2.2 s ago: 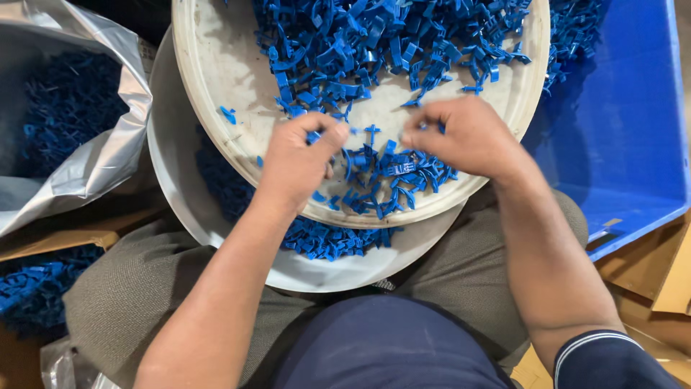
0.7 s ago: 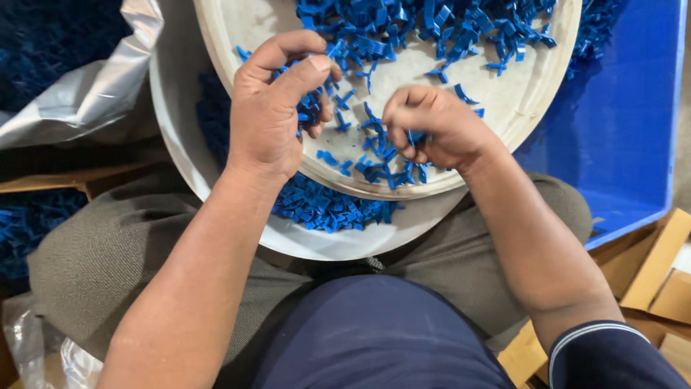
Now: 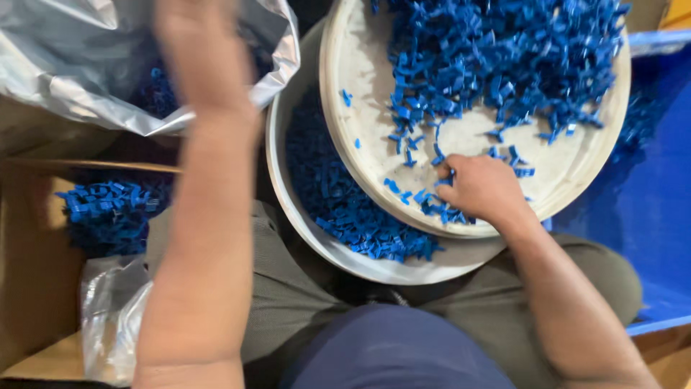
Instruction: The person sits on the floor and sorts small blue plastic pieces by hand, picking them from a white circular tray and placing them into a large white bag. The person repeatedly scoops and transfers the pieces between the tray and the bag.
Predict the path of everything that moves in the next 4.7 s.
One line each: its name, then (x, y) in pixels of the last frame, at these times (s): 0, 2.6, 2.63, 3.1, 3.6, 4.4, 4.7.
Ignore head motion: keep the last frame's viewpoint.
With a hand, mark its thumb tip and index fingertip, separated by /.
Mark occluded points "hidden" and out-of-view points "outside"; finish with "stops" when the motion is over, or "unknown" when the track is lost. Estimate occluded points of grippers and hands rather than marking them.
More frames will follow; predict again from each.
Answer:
right hand: (445, 188)/(448, 178) (335, 75)/(336, 46) (347, 73)/(347, 47) (443, 155)/(456, 150) (409, 158)/(412, 141) (538, 178)/(540, 169) (503, 179)/(505, 165)

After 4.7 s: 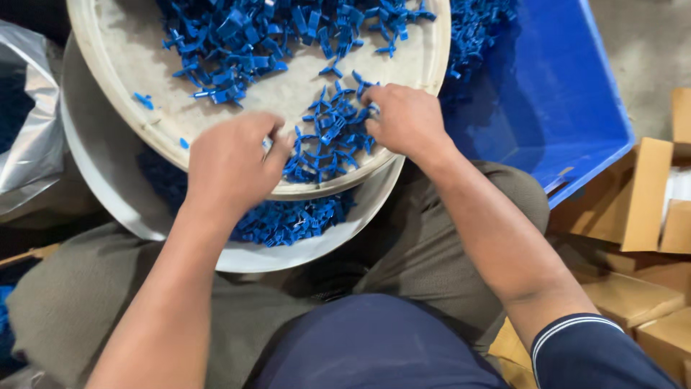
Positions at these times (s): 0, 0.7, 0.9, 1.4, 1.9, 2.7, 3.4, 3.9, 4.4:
handful of blue plastic pieces: hidden hidden hidden (307, 143) (316, 118) (281, 142) (282, 144) (307, 160) (231, 123)
left hand: (297, 140)/(287, 126) (312, 135)/(306, 123) (338, 151)/(325, 122) (324, 148)/(325, 143) (316, 127)/(319, 137) (285, 108)/(290, 122) (283, 109)/(282, 112) (312, 117)/(318, 122) (222, 81)/(225, 78)
right hand: (372, 122)/(369, 105) (368, 96)/(375, 92) (332, 115)/(345, 107) (350, 95)/(339, 93) (329, 121)/(319, 102) (355, 106)/(363, 102) (365, 106)/(365, 103) (333, 126)/(333, 118) (363, 146)/(367, 75)

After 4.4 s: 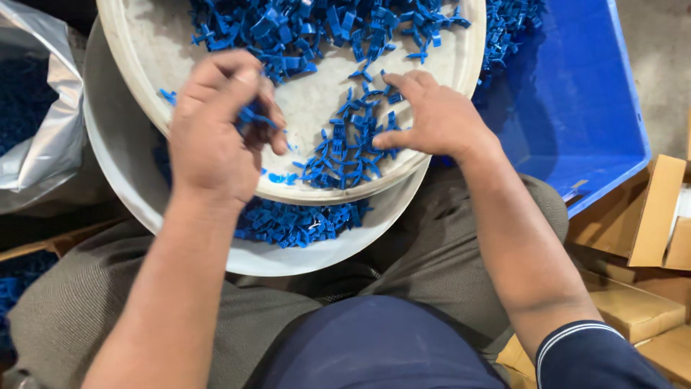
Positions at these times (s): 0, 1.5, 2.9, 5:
handful of blue plastic pieces: (253, 117) (213, 120) hidden (220, 87)
small pile of blue plastic pieces: (348, 146) (303, 189) hidden (320, 166)
left hand: (247, 72)/(250, 70) (204, 83)/(210, 94) unknown
right hand: (380, 147)/(388, 75) (337, 250)/(300, 237) (287, 161)/(270, 147) (324, 204)/(305, 157)

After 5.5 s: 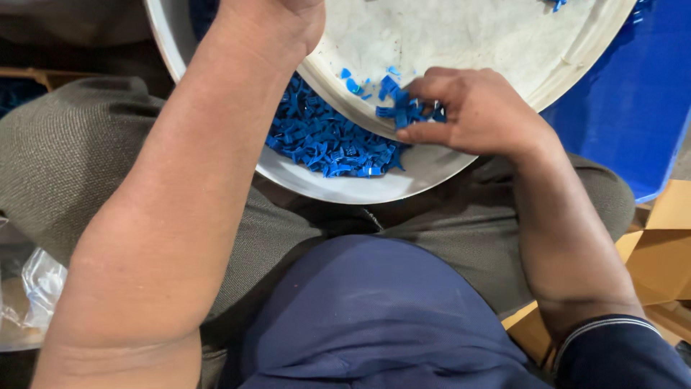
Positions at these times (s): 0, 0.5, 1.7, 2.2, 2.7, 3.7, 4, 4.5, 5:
handful of blue plastic pieces: hidden hidden outside outside outside (452, 47) (366, 37) (340, 65) (371, 71)
small pile of blue plastic pieces: (408, 108) (395, 89) hidden hidden hidden hidden hidden hidden hidden
right hand: (401, 139)/(401, 102) (432, 81)/(420, 56) (465, 111)/(468, 97) (406, 122)/(404, 99) (409, 27)/outside (495, 63)/(501, 47) (482, 82)/(481, 67) (495, 44)/(500, 26) (493, 81)/(509, 74)

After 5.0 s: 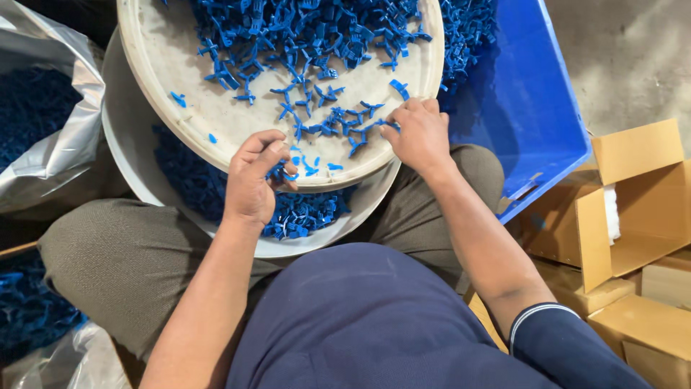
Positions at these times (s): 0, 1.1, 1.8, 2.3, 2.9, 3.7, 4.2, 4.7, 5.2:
handful of blue plastic pieces: (279, 171) (303, 166) (300, 178) (307, 172) (282, 164) (295, 174) (290, 170) (284, 165) (305, 163)
left hand: (279, 146)/(283, 138) (315, 167)/(315, 168) (304, 159)/(298, 156) (323, 167)/(327, 172) (281, 140)/(277, 138) (297, 145)/(300, 145) (276, 136)/(287, 141) (297, 145)/(293, 142) (314, 156)/(312, 157)
right hand: (383, 132)/(392, 123) (318, 180)/(319, 172) (364, 120)/(366, 115) (328, 176)/(331, 168) (343, 131)/(347, 118) (334, 142)/(340, 131) (311, 146)/(315, 133) (309, 126)/(323, 127) (327, 165)/(338, 163)

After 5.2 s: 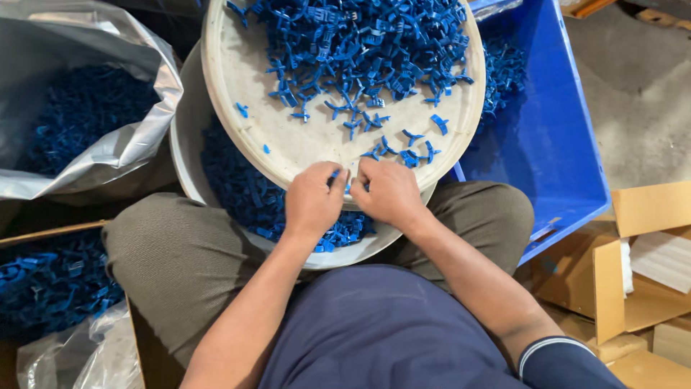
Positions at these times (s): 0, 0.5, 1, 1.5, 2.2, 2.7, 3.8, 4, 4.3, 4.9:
handful of blue plastic pieces: (334, 176) (318, 182) (317, 184) (319, 186) (337, 176) (343, 183) (204, 125) (222, 122) (227, 113) (243, 114)
left hand: (343, 170)/(340, 171) (326, 161)/(324, 157) (319, 157)/(321, 156) (316, 153)/(322, 159) (340, 162)/(344, 176) (357, 178)/(356, 189) (198, 88)/(185, 84) (228, 87)/(217, 85) (241, 85)/(229, 89) (245, 81)/(244, 92)
right hand: (355, 181)/(364, 180) (369, 147)/(369, 143) (379, 136)/(388, 128) (353, 129)/(363, 115) (345, 186)/(350, 178) (359, 190)/(372, 165) (320, 131)/(309, 105) (325, 142)/(333, 134) (355, 151)/(359, 143) (319, 174)/(317, 165)

